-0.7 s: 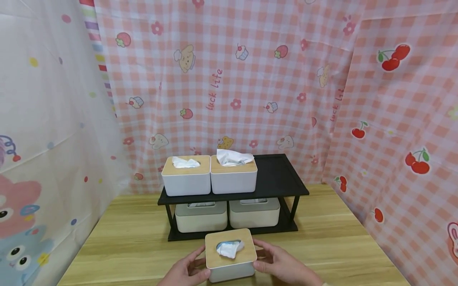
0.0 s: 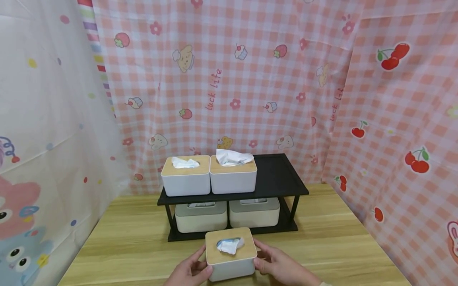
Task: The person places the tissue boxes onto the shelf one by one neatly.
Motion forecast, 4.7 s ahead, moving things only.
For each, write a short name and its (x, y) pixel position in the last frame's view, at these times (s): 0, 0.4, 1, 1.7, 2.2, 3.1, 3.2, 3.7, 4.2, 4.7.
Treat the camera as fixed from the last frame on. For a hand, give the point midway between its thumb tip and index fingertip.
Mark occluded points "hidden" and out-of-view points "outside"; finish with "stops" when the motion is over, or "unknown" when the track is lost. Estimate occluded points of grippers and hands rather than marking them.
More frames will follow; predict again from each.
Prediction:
white tissue box with wooden lid: (231, 254) (232, 253) (233, 251) (235, 248) (238, 243) (254, 234) (256, 232) (271, 224) (284, 211) (289, 196)
left hand: (209, 248) (210, 248) (211, 246) (212, 242) (215, 238) (229, 229) (231, 228) (246, 222) (258, 208) (264, 194)
right hand: (250, 243) (252, 243) (254, 241) (256, 237) (259, 234) (274, 227) (276, 226) (291, 220) (305, 209) (308, 195)

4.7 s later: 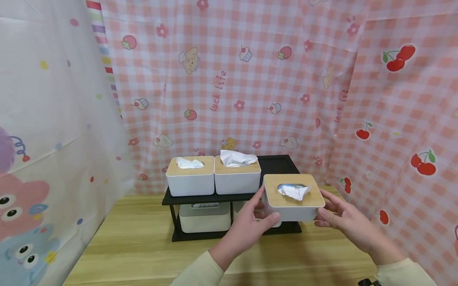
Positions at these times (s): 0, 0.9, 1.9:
white tissue box with wooden lid: (293, 197) (288, 182) (285, 177)
right hand: (312, 197) (304, 183) (305, 182)

